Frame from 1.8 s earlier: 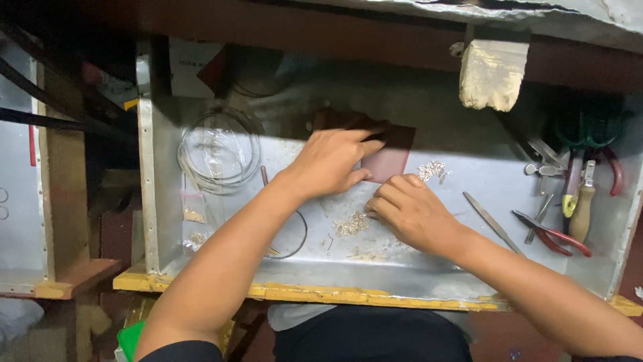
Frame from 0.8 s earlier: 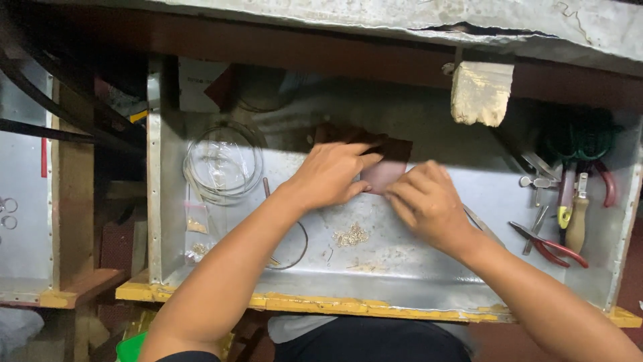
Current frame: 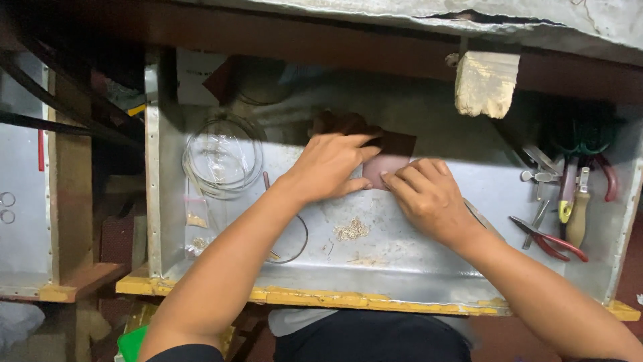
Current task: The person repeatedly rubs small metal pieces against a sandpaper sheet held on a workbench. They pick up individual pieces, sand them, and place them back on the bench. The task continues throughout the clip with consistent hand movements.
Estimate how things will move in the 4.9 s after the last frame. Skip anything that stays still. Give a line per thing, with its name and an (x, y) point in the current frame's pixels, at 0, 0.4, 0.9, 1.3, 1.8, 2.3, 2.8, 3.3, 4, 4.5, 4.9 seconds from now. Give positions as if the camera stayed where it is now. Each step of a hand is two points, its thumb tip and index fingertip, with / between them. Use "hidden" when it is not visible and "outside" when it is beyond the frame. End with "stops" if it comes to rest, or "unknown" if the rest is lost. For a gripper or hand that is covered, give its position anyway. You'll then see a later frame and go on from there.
small silver metal link: (384, 173) (377, 180) (390, 156) (382, 167) (373, 180) hidden hidden hidden (379, 166) (374, 174) (374, 177)
right hand: (390, 182)/(388, 180) (383, 193)/(386, 190) (398, 168)/(399, 168) (381, 192)/(389, 195) (381, 198)/(385, 199) (380, 190)/(385, 196) (397, 181)/(403, 185) (391, 173)/(394, 173) (393, 159)/(396, 157) (379, 188)/(381, 187) (399, 176)/(399, 178)

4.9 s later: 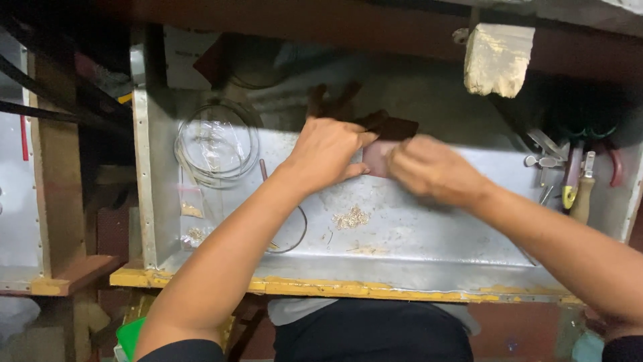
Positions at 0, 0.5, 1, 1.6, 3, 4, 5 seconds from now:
small silver metal link: hidden hidden hidden hidden (372, 194) (380, 156) (385, 155)
right hand: (400, 163)/(400, 165) (378, 188)/(386, 182) (393, 162)/(401, 167) (392, 172)/(397, 177) (374, 190)/(378, 191) (387, 165)/(385, 162) (394, 163)/(390, 164)

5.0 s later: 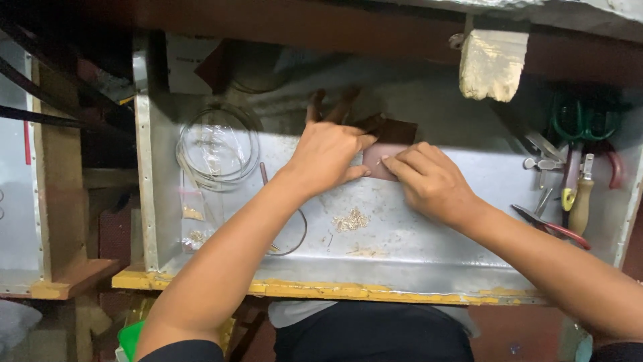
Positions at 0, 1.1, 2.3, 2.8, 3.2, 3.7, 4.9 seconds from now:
small silver metal link: (384, 158) (395, 145) hidden hidden hidden (391, 160) hidden
right hand: (393, 165)/(389, 166) (400, 157)/(406, 160) (385, 187)/(389, 187) (402, 152)/(408, 159) (396, 164)/(400, 164) (396, 162)/(399, 164) (398, 176)/(405, 178)

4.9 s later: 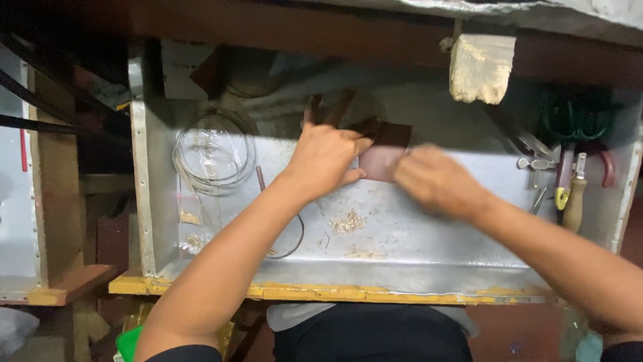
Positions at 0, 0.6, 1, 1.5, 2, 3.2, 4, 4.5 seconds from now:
right hand: (395, 178)/(402, 180) (399, 170)/(409, 171) (398, 167)/(410, 170) (412, 157)/(415, 158) (404, 149)/(406, 147) (394, 199)/(393, 199) (395, 163)/(398, 163) (392, 178)/(393, 173)

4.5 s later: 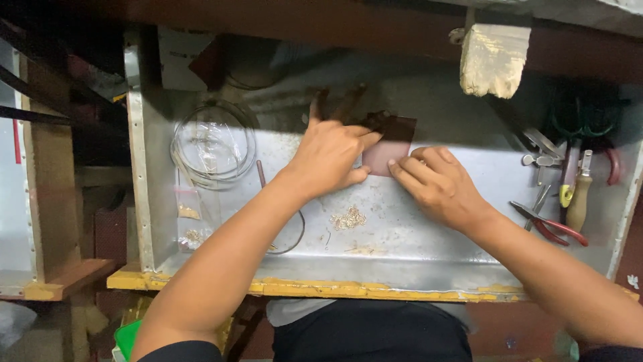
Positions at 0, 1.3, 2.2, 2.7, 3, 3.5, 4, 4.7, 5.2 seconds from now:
right hand: (395, 175)/(397, 169) (404, 183)/(404, 181) (403, 152)/(403, 154) (397, 172)/(399, 165) (400, 177)/(402, 169) (396, 187)/(402, 183) (392, 191)/(400, 186) (414, 153)/(421, 152) (406, 152)/(411, 152)

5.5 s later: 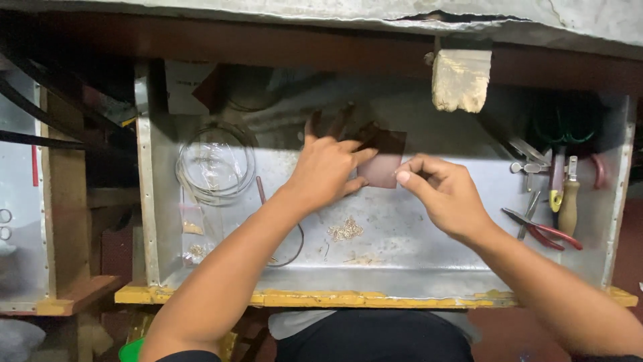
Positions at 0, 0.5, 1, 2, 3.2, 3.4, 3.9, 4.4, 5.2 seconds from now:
small silver metal link: (396, 174) (435, 180) hidden hidden hidden hidden hidden hidden hidden
small silver metal link: hidden hidden hidden hidden (383, 181) (382, 183) (397, 157) (391, 165) (383, 177)
right hand: (398, 173)/(397, 183) (439, 180)/(439, 179) (421, 184)/(424, 191) (392, 170)/(388, 174) (390, 192)/(388, 186) (386, 200)/(390, 191) (404, 174)/(407, 166) (407, 169)/(409, 165) (384, 178)/(387, 176)

